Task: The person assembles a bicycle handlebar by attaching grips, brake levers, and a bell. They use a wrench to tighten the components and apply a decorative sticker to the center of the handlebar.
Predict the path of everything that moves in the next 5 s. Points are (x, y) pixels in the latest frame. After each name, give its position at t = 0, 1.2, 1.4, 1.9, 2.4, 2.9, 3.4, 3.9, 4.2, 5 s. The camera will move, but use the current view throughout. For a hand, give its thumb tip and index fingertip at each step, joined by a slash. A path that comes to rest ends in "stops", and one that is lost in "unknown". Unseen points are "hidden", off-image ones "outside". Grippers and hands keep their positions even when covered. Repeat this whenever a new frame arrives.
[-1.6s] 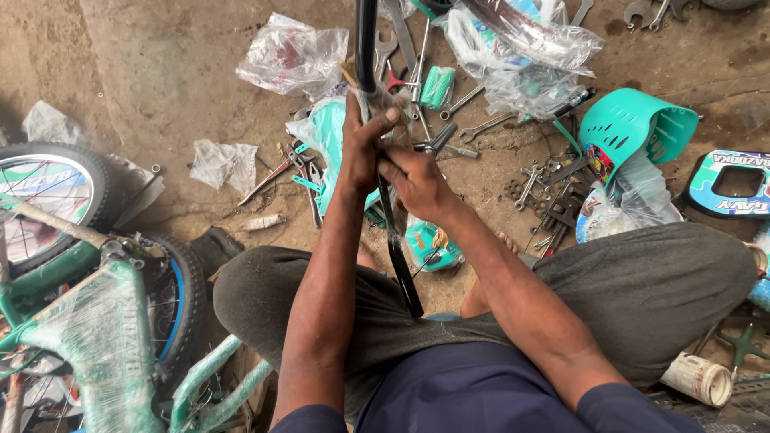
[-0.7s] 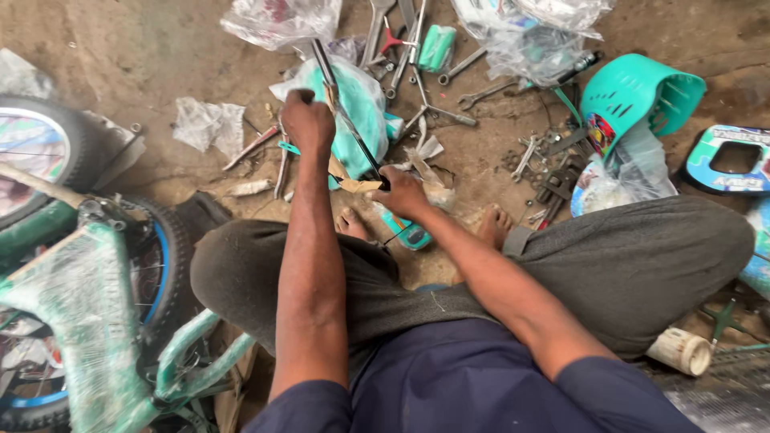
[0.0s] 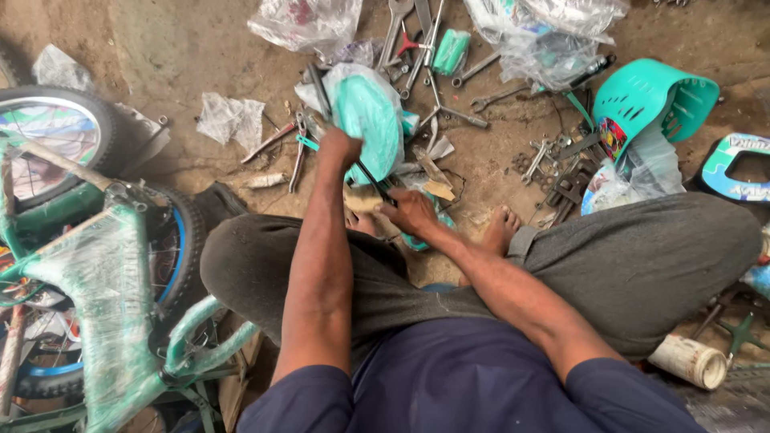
black handlebar with brown paper wrap: (357, 161) (400, 121) (374, 126) (383, 103) (402, 188) (386, 148) (450, 80) (419, 94) (428, 77) (462, 111)
teal plastic part in clear bag: (365, 120) (365, 120) (365, 120) (365, 120) (365, 120) (365, 120) (373, 117) (314, 80) (254, 109) (321, 139)
left hand: (350, 136)/(339, 137) (373, 67)/(337, 53) (352, 61)/(336, 66) (383, 69)/(378, 79) (439, 159)/(433, 151) (460, 165)/(454, 165) (388, 139)/(357, 109) (320, 113)/(309, 106) (264, 127)/(251, 123) (519, 129)/(522, 138)
right hand: (378, 204)/(389, 198) (418, 179)/(424, 155) (428, 192)/(430, 170) (498, 114)/(504, 103) unknown

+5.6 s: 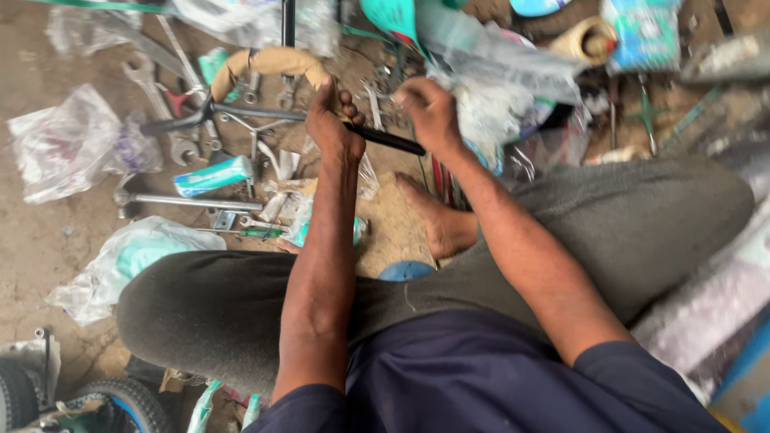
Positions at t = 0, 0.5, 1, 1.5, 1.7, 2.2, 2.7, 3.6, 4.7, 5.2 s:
black handlebar with brown paper wrap: (265, 111) (199, 75) (175, 80) (193, 83) (187, 88) (207, 156) (173, 248) stops
printed chain guard in clear bag: (271, 18) (271, 18) (231, 33) (229, 81) stops
small clear plastic bag: hidden hidden outside outside outside (253, 26) (286, 143) (430, 189) (289, 140) (104, 220)
teal and black brake lever: hidden hidden hidden hidden hidden hidden hidden hidden (297, 163) (276, 153)
black-handled ratchet wrench: hidden outside (316, 107) (322, 119) (322, 119) (322, 119) (322, 119) (322, 119) hidden hidden
left hand: (324, 80)/(331, 83) (278, 92)/(285, 88) (271, 101)/(279, 106) (274, 109)/(284, 114) (286, 116)/(294, 125) (283, 145)/(277, 165) (265, 122)/(269, 129) (424, 192)/(416, 176) (234, 156)/(253, 163) (248, 152)/(260, 147)
right hand: (396, 96)/(400, 91) outside (288, 98)/(301, 83) (336, 54)/(333, 13) (340, 54)/(330, 8) (300, 28)/(301, 24) (294, 139)/(294, 119) (320, 144)/(321, 128) (326, 83)/(325, 86) (313, 85)/(311, 75)

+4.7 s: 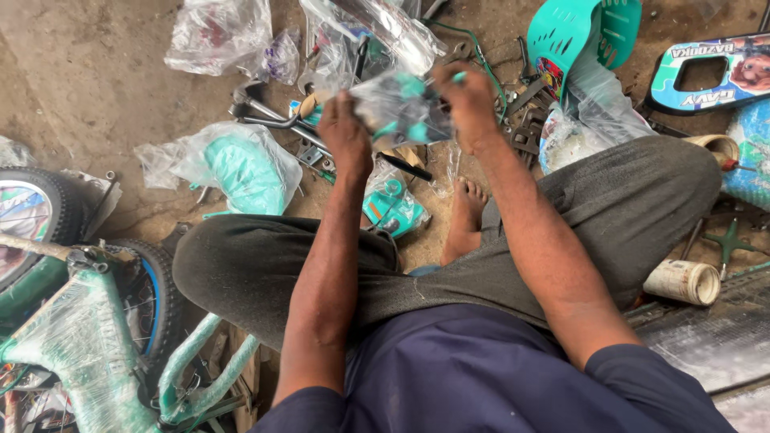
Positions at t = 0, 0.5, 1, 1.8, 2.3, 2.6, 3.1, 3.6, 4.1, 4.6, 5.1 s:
black handlebar with brown paper wrap: (327, 135) (327, 135) (327, 135) (327, 135) (327, 135) (327, 135) (327, 135) (327, 135) (345, 122) (388, 83) (381, 128)
small clear plastic bag: (395, 106) (218, 100) stops
teal and black brake lever: (415, 102) (419, 91) (384, 108) (395, 103) (368, 104) (384, 105) (427, 73) (437, 78) (460, 73) (488, 72) (525, 87)
teal and black brake lever: (403, 127) (399, 108) (368, 138) (363, 111) (338, 103) (364, 100) (339, 112) (408, 108) (479, 125) stops
left hand: (335, 97)/(347, 111) (356, 98)/(366, 99) (364, 94)/(355, 94) (342, 85)/(340, 78) (322, 77)/(339, 83) (353, 78)/(356, 87) (309, 91)/(318, 99) (378, 103)/(368, 113) (428, 170)/(428, 153) (422, 121)/(424, 113) (408, 124)/(420, 126)
right hand: (457, 71)/(451, 73) (448, 67)/(447, 58) (386, 120)/(392, 134) (389, 131)/(392, 100) (397, 124)/(391, 93) (396, 125)/(391, 103) (455, 84)/(445, 96) (462, 95)/(459, 90) (478, 105)/(487, 74) (488, 102)/(489, 68) (495, 100)/(488, 92)

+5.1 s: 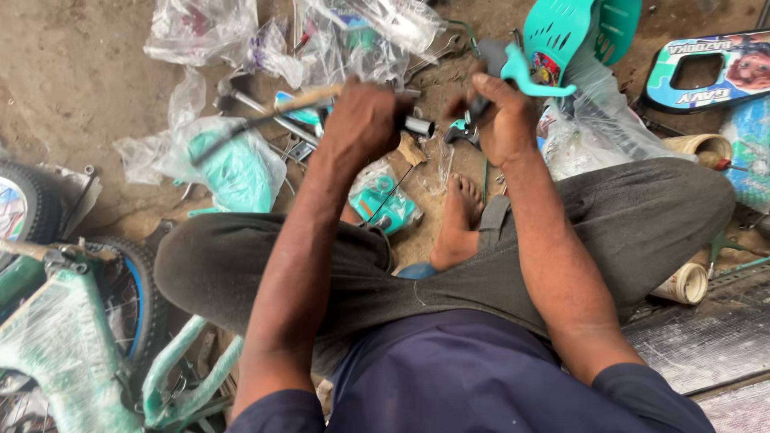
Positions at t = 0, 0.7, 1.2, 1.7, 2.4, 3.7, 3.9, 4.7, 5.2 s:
black handlebar with brown paper wrap: (301, 106) (328, 160) (330, 151) (332, 145) (323, 121) (366, 143) (363, 144) (371, 178) (380, 188)
teal and black brake lever: (511, 70) (419, 67) (403, 82) (424, 74) (405, 115) (362, 107) (360, 110) (465, 191) (457, 204)
black-handled ratchet wrench: hidden (396, 76) (396, 76) (396, 76) (396, 76) (396, 76) (396, 76) (396, 76) (381, 74)
left hand: (391, 110)/(403, 111) (411, 137)/(405, 120) (409, 144)/(404, 116) (416, 151)/(408, 125) (410, 141)/(392, 98) (375, 143)/(368, 140) (372, 141)/(366, 136) (419, 190)/(428, 174) (376, 131)/(380, 125)
right hand: (480, 84)/(474, 75) (400, 90)/(398, 100) (393, 119)/(398, 115) (407, 116)/(414, 126) (401, 132)/(399, 112) (403, 105)/(399, 116) (451, 124)/(456, 118) (411, 72)/(414, 69) (382, 83)/(382, 61)

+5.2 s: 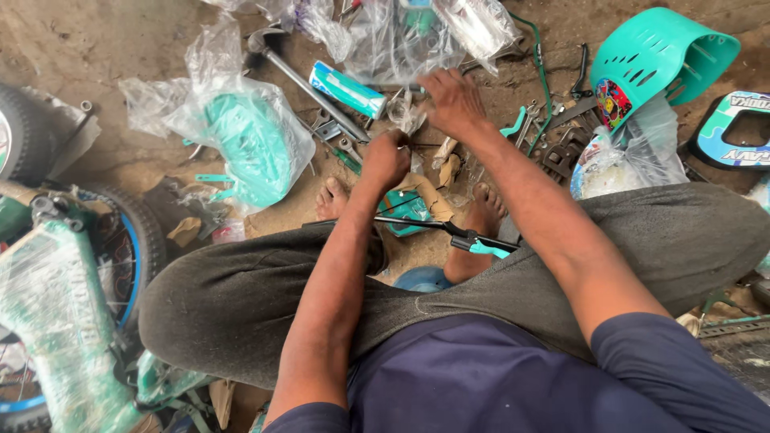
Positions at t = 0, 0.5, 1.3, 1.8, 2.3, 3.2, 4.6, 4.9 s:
teal rubber grip: hidden (423, 11) (470, 38) (439, 155) (513, 224) (429, 124) (438, 122) (456, 124)
teal rubber grip: hidden (410, 8) (455, 38) (425, 148) (488, 228) (413, 124) (413, 126) (403, 117)
clear plastic grip wrapper: hidden (416, 10) (466, 25) (441, 153) (508, 236) (431, 124) (449, 135) (453, 138)
black-handled ratchet wrench: (421, 90) (550, 61) (557, 79) stops
left hand: (405, 151)/(409, 143) (409, 62)/(404, 45) (464, 55)/outside (462, 178)/(450, 150) (496, 243)/(495, 218) (423, 148)/(419, 114) (423, 144)/(402, 134) (421, 143)/(407, 135)
right hand: (421, 101)/(426, 77) (546, 59)/(554, 43) (465, 42)/(475, 20) (456, 154)/(457, 132) (512, 84)/(512, 78) (524, 89)/(522, 88) (468, 136)/(460, 107) (482, 123)/(482, 100)

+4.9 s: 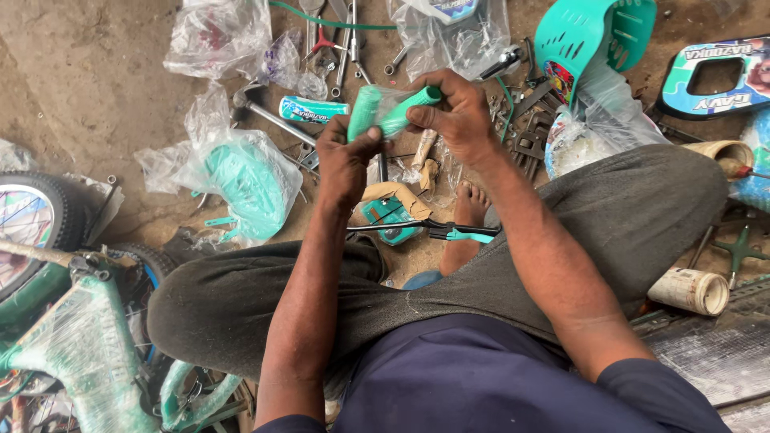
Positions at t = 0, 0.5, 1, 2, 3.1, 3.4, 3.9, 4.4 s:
black handlebar with brown paper wrap: (391, 224) (391, 224) (391, 224) (391, 224) (391, 224) (383, 222) (351, 176) (335, 164)
teal and black brake lever: (463, 235) (463, 235) (463, 235) (463, 235) (463, 235) (471, 237) (389, 131) (340, 118)
teal rubber grip: (409, 111) (457, 118) (443, 126) (421, 141) (446, 112) (436, 122) (443, 88) (428, 98)
teal rubber grip: (363, 114) (375, 108) (384, 129) (393, 142) (469, 140) (453, 145) (448, 153) (448, 153)
clear plastic grip wrapper: (387, 108) (405, 109) (397, 147) (386, 161) (260, 86) (260, 86) hidden hidden
left hand: (379, 130)/(367, 127) (380, 125)/(380, 106) (354, 112)/(371, 148) (375, 118)/(386, 135) (379, 173)/(375, 174) (468, 238)/(464, 206) (388, 141)/(378, 126) (329, 116)/(340, 117)
right hand: (421, 99)/(419, 82) (439, 104)/(435, 84) (417, 126)/(407, 102) (398, 147)/(388, 131) (447, 108)/(452, 100) (440, 125)/(446, 113) (451, 87)/(455, 72) (426, 92)/(425, 84)

